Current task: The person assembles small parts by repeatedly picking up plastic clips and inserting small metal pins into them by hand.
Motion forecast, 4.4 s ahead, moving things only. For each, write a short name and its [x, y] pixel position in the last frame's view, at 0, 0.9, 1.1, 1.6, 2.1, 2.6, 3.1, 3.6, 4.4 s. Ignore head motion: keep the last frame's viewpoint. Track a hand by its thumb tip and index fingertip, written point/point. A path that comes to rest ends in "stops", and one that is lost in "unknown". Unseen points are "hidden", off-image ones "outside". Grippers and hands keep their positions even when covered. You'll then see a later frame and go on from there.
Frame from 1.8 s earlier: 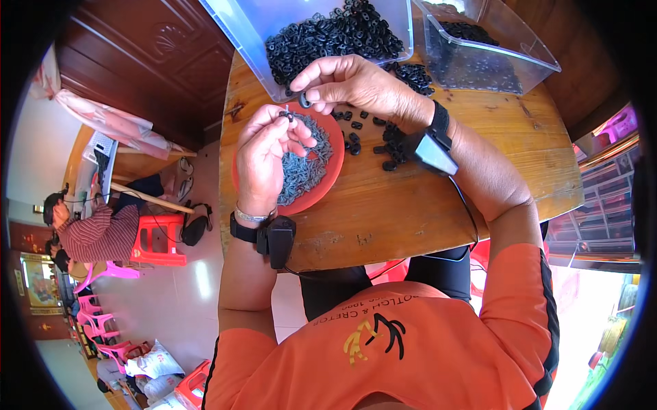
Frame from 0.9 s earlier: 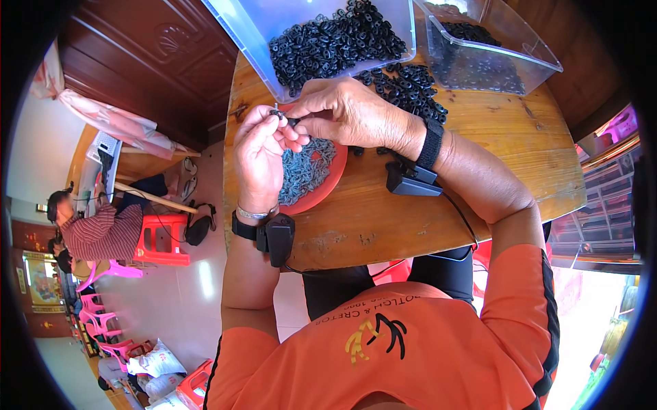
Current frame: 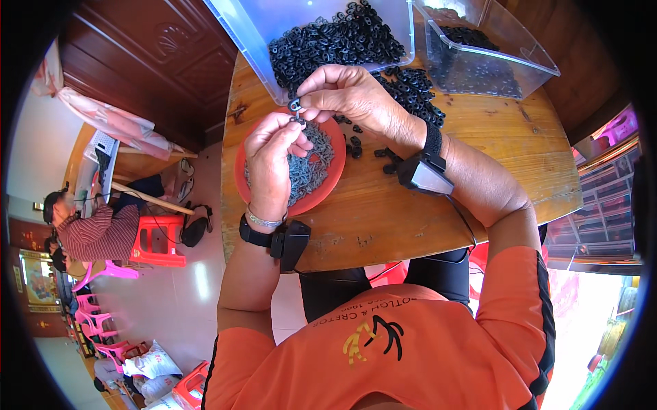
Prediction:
black plastic clip: [296, 105] [290, 115] [289, 116] [295, 120] hidden hidden hidden hidden hidden
left hand: [293, 122]/[302, 126] [287, 124]/[293, 129] [284, 123]/[290, 128] [290, 121]/[300, 124] [288, 121]/[306, 125] [282, 120]/[304, 123] [283, 119]/[301, 126] [281, 116]/[298, 124] [310, 125]/[313, 131]
right hand: [306, 98]/[299, 96] [299, 120]/[296, 113] [298, 124]/[291, 115] [302, 135]/[299, 118] [308, 132]/[303, 118] [300, 134]/[300, 123] [396, 31]/[388, 20] [353, 119]/[351, 112] [312, 120]/[308, 120]

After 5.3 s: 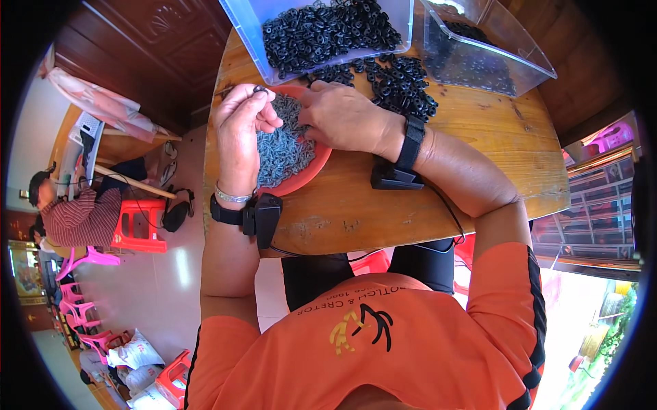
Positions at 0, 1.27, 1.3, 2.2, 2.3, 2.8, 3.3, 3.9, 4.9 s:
black plastic clip: [260, 90] [288, 97] [288, 97] [291, 101] [291, 100] [293, 100] [281, 98] stops
left hand: [260, 91]/[273, 97] [286, 98]/[297, 104] [287, 99]/[299, 104] [294, 103]/[294, 113] [294, 103]/[293, 114] [295, 105]/[298, 117] [281, 102]/[286, 116] [280, 100]/[287, 114] [274, 96]/[286, 102]
right hand: [313, 133]/[311, 124] [303, 81]/[292, 82] [301, 82]/[291, 84] [302, 95]/[302, 89] [301, 95]/[301, 89] [302, 98]/[302, 93] [363, 80]/[362, 72] [374, 108]/[369, 98] [297, 104]/[290, 97]

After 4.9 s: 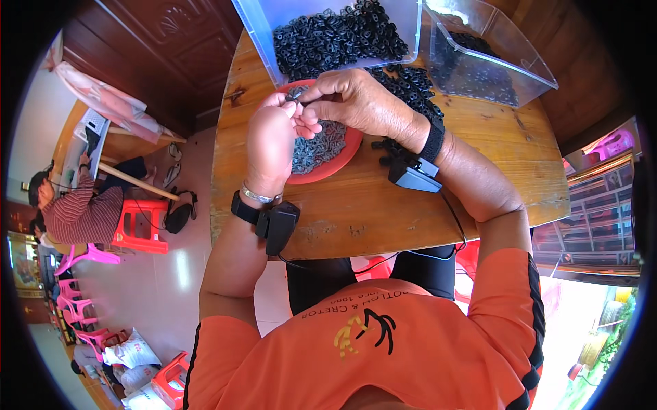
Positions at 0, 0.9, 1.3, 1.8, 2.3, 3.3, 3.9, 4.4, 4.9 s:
black plastic clip: [303, 105] [307, 91] [303, 89] [302, 90] [305, 86] [299, 95] [304, 97] stops
left hand: [286, 101]/[297, 108] [282, 102]/[295, 102] [284, 101]/[295, 104] [287, 103]/[297, 106] [287, 102]/[297, 103] [299, 104]/[305, 114] [304, 109]/[309, 119] [301, 111]/[306, 115] [303, 111]/[306, 120]
right hand: [308, 110]/[302, 103] [317, 85]/[305, 81] [314, 87]/[300, 80] [311, 87]/[305, 82] [315, 88]/[311, 82] [310, 98]/[305, 91] stops

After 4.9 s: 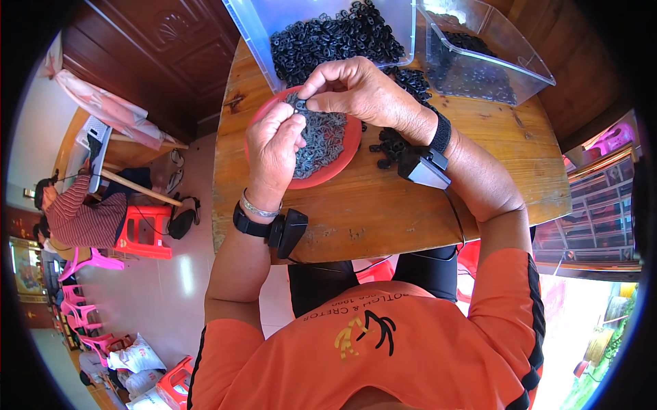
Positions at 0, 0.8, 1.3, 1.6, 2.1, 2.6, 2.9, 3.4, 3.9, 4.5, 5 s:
black plastic clip: hidden hidden hidden hidden hidden hidden hidden hidden hidden [323, 97] [299, 111]
left hand: [300, 117]/[303, 126] [293, 117]/[300, 124] [294, 110]/[310, 117] [294, 112]/[311, 118] [279, 106]/[299, 113] [293, 110]/[307, 121] [294, 110]/[309, 122] [294, 111]/[308, 122] [297, 111]/[311, 122] [308, 114]/[317, 119] [302, 114]/[307, 124]
right hand: [309, 106]/[301, 99] [304, 128]/[296, 109] [310, 127]/[301, 110] [309, 125]/[301, 113] [417, 2]/outside [365, 82]/[355, 77] [368, 86]/[357, 81] [367, 94]/[364, 89] [357, 83]/[352, 81] [323, 89]/[317, 84] [326, 113]/[324, 104]

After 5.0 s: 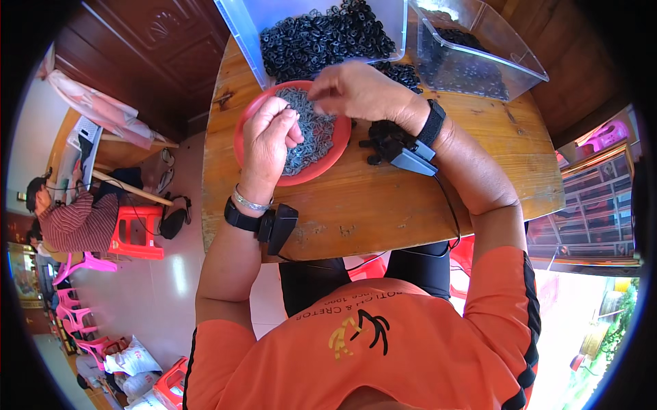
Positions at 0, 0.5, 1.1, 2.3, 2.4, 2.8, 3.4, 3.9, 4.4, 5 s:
black plastic clip: [288, 107] [284, 106] [290, 107] [283, 103] [287, 108] [278, 108] [285, 115] [303, 114] [306, 113] [307, 118]
black plastic clip: hidden hidden hidden hidden hidden hidden hidden [380, 95] [323, 119] [326, 116]
left hand: [292, 110]/[297, 120] [286, 110]/[292, 117] [292, 112]/[292, 119] [285, 107]/[290, 116] [286, 110]/[291, 119] [279, 112]/[286, 118] [286, 119]/[290, 123] [304, 119]/[308, 124] [307, 116]/[316, 120] [304, 120]/[316, 123]
right hand: [316, 109]/[314, 100] [316, 108]/[315, 105] [314, 101]/[312, 94] [356, 91]/[351, 84] [363, 110]/[358, 103] [391, 106]/[384, 94] [385, 113]/[382, 100] [384, 97]/[380, 92] [334, 115]/[323, 107] [335, 117]/[325, 105]

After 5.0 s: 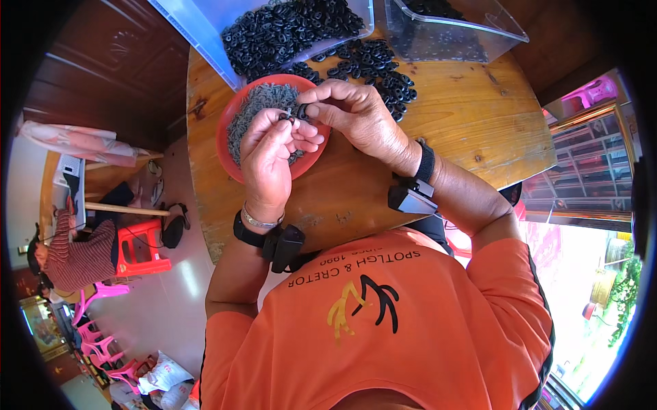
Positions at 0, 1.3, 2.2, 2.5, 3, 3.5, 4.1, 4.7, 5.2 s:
black plastic clip: [284, 117] [291, 122] [295, 124] [295, 125] [300, 122] [304, 129] [304, 130] hidden hidden
black plastic clip: [303, 111] [303, 111] [302, 116] [301, 118] [303, 119] [307, 128] [307, 130] hidden hidden
left hand: [281, 120]/[295, 121] [292, 127]/[293, 132] [295, 129]/[297, 135] [296, 129]/[297, 135] [296, 124]/[303, 131] [296, 125]/[305, 134] [294, 125]/[306, 139] [289, 120]/[301, 120] [288, 123]/[300, 126]
right hand: [312, 110]/[300, 100] [316, 112]/[308, 105] [314, 119]/[305, 110] [312, 121]/[304, 113] [307, 139]/[307, 119] [310, 145]/[305, 126] [310, 143]/[304, 125] [381, 28]/[384, 4] [449, 34]/[458, 22]

